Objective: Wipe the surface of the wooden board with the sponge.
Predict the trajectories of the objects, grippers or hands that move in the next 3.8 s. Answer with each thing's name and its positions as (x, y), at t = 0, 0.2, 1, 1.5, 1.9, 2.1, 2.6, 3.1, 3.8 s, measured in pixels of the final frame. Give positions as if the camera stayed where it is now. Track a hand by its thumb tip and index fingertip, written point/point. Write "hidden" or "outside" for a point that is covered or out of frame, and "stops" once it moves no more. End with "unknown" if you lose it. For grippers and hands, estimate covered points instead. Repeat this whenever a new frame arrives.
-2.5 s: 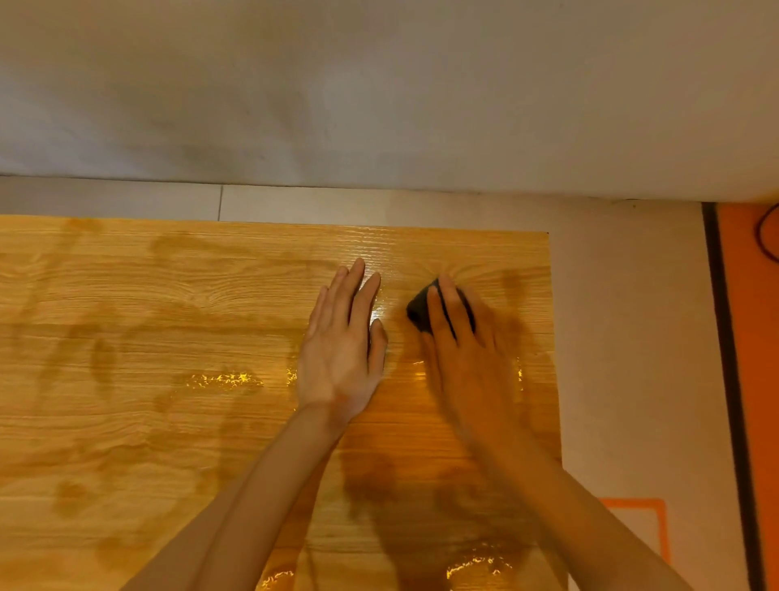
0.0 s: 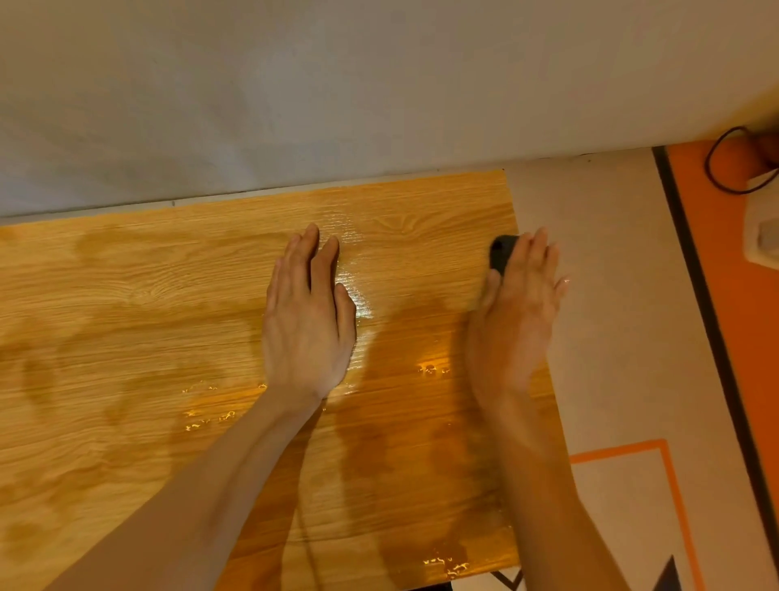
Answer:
dark gray sponge: (512, 256) (380, 288) (388, 324) (414, 281) (433, 382) (461, 267) (487, 279) (406, 403) (531, 424)
left hand: (331, 282)/(323, 241) (334, 282)/(324, 243) (337, 280)/(325, 240) (340, 344)/(328, 293) (347, 372)/(331, 321) stops
right hand: (500, 273)/(538, 237) (391, 312)/(395, 257) (395, 347)/(394, 297) (418, 284)/(416, 243) (450, 406)/(437, 355) (466, 286)/(470, 239) (490, 295)/(495, 249) (404, 425)/(402, 375) (531, 452)/(539, 396)

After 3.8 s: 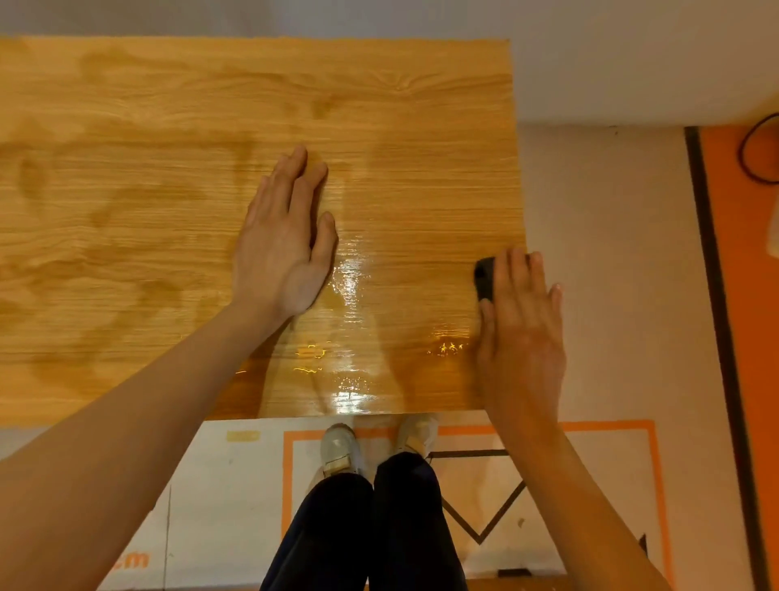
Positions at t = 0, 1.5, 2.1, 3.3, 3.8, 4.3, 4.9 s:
dark gray sponge: (497, 279) (405, 295) (465, 286) (368, 410) (382, 419) (415, 419) (553, 382)
left hand: (325, 208)/(313, 162) (307, 321)/(296, 269) (309, 325)/(297, 268) (317, 328)/(297, 267) (316, 326)/(298, 264) (316, 328)/(297, 265) (444, 280)/(417, 211)
right hand: (494, 307)/(509, 251) (400, 308)/(409, 262) (464, 301)/(479, 253) (344, 393)/(409, 410) (362, 415)/(423, 435) (396, 410)/(456, 427) (560, 380)/(569, 347)

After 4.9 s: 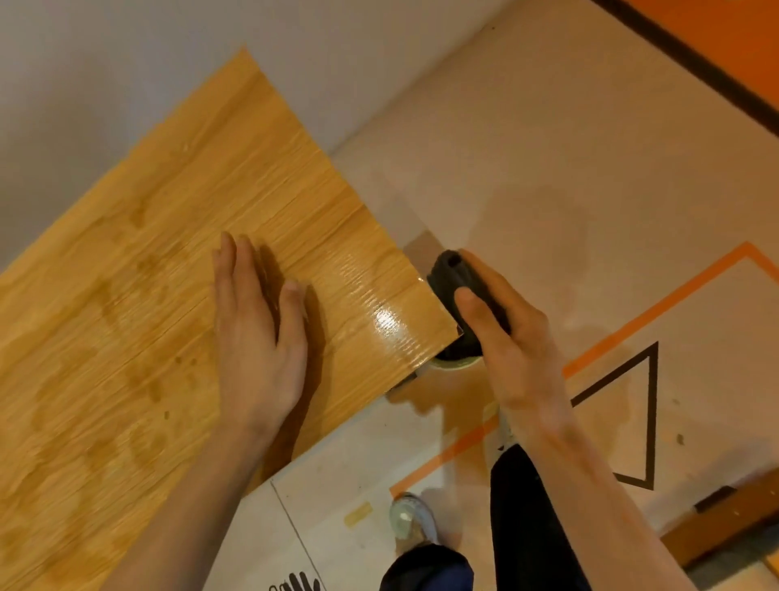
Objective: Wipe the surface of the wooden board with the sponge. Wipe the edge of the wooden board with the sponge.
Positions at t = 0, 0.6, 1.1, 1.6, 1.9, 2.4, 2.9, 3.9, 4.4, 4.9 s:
dark gray sponge: (460, 296) (368, 196) (371, 199) (355, 179) (347, 151) (263, 68) (272, 76) (114, 161) (131, 154) (96, 179)
left hand: (285, 279)/(234, 238) (306, 214)/(262, 179) (304, 215)/(263, 180) (307, 213)/(264, 178) (295, 202)/(257, 161) (208, 183)/(175, 147) (206, 178)/(173, 148) (52, 256)/(22, 240) (49, 255)/(18, 240) (51, 258)/(11, 242)
right hand: (462, 290)/(454, 252) (369, 198)/(363, 167) (371, 210)/(370, 166) (348, 192)/(356, 151) (334, 154)/(344, 110) (257, 63)/(261, 57) (260, 76)/(262, 58) (86, 149)/(113, 156) (99, 137)/(138, 151) (63, 168)/(106, 187)

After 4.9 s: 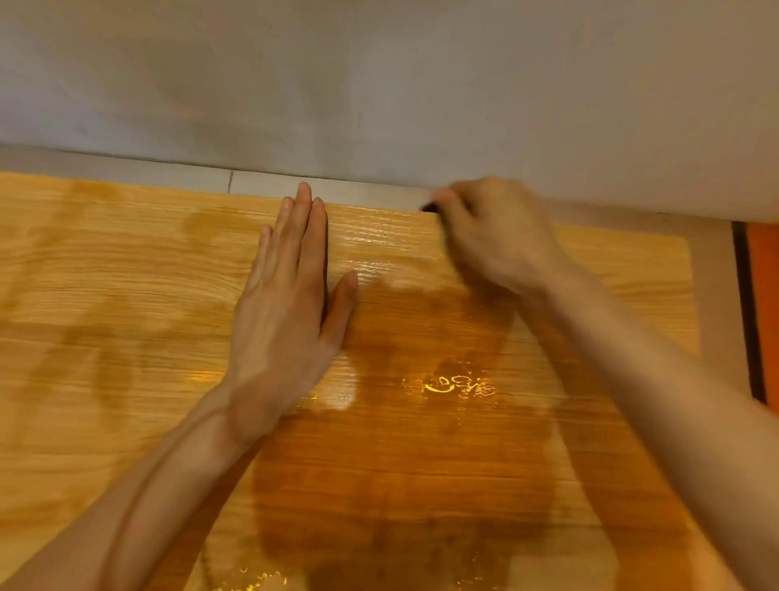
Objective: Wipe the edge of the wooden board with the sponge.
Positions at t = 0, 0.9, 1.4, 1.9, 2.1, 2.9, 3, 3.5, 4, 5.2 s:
dark gray sponge: (443, 207) (470, 337) (429, 362) (397, 328) (362, 222) (335, 303) (439, 294) (462, 346) (424, 376) (311, 556)
left hand: (348, 263)/(308, 195) (271, 296)/(230, 228) (272, 296)/(234, 230) (267, 293)/(233, 227) (262, 287)/(231, 223) (259, 287)/(233, 226) (259, 287)/(232, 223) (261, 290)/(231, 226) (250, 319)/(229, 249) (186, 461)/(163, 385)
right hand: (435, 179)/(432, 209) (463, 380)/(467, 332) (426, 399)/(420, 345) (399, 363)/(395, 311) (352, 237)/(356, 194) (328, 335)/(332, 284) (425, 316)/(442, 268) (458, 375)/(474, 324) (418, 404)/(431, 352) outside/(296, 544)

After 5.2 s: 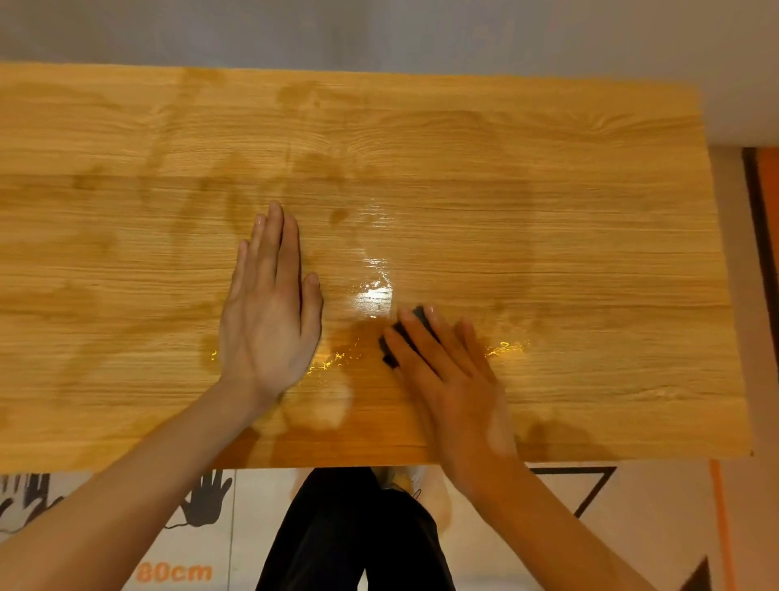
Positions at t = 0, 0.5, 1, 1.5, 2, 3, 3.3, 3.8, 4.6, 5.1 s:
dark gray sponge: (408, 336) (393, 354) (426, 359) (476, 346) (509, 317) (515, 348) (398, 338) (458, 381) (463, 419) (518, 466)
left hand: (305, 268)/(280, 215) (305, 267)/(278, 212) (305, 268)/(279, 214) (305, 268)/(279, 213) (306, 267)/(282, 214) (311, 346)/(294, 289) (310, 344)/(293, 288) (311, 345)/(291, 289) (312, 345)/(290, 287) (279, 382)/(270, 313)
right hand: (409, 369)/(397, 323) (407, 386)/(388, 330) (433, 396)/(421, 343) (476, 374)/(476, 329) (506, 345)/(512, 294) (518, 378)/(516, 345) (391, 368)/(387, 336) (446, 408)/(441, 375) (461, 425)/(459, 392) (533, 482)/(511, 419)

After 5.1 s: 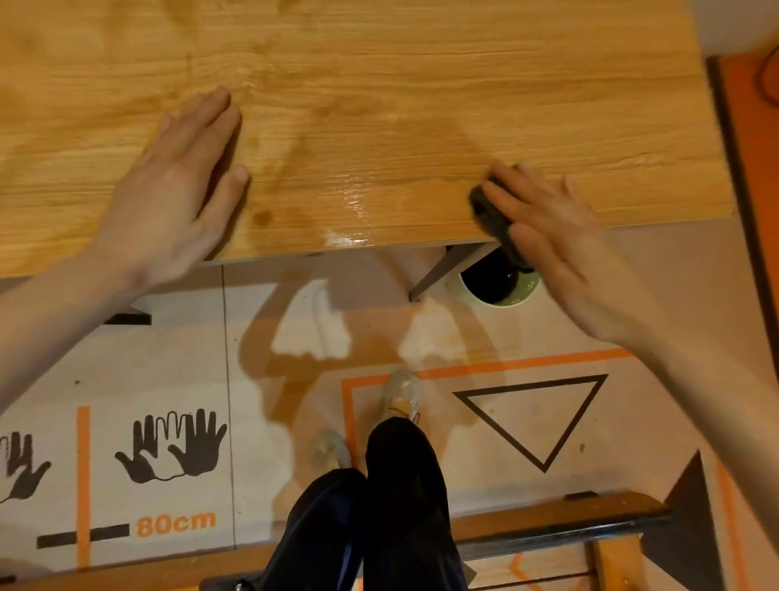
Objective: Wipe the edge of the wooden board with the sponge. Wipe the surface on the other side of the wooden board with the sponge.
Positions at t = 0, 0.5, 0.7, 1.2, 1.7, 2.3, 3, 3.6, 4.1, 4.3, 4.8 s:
dark gray sponge: (502, 222) (453, 225) (302, 238) (291, 240) (199, 245) (122, 261) (295, 177) (266, 173) (217, 206) (186, 127) (131, 129)
left hand: (241, 163)/(225, 101) (181, 178)/(175, 115) (181, 178)/(171, 113) (176, 174)/(168, 109) (27, 165)/(17, 104) (20, 162)/(18, 110) (32, 171)/(25, 112) (34, 177)/(31, 122) (36, 177)/(33, 121) (33, 173)/(27, 118) (37, 175)/(21, 114)
right hand: (517, 221)/(490, 181) (466, 254)/(454, 195) (332, 254)/(309, 216) (319, 253)/(295, 224) (228, 257)/(194, 238) (154, 270)/(117, 245) (278, 166)/(273, 129) (253, 189)/(240, 150) (207, 236)/(197, 203) (177, 149)/(167, 122) (114, 140)/(110, 117)

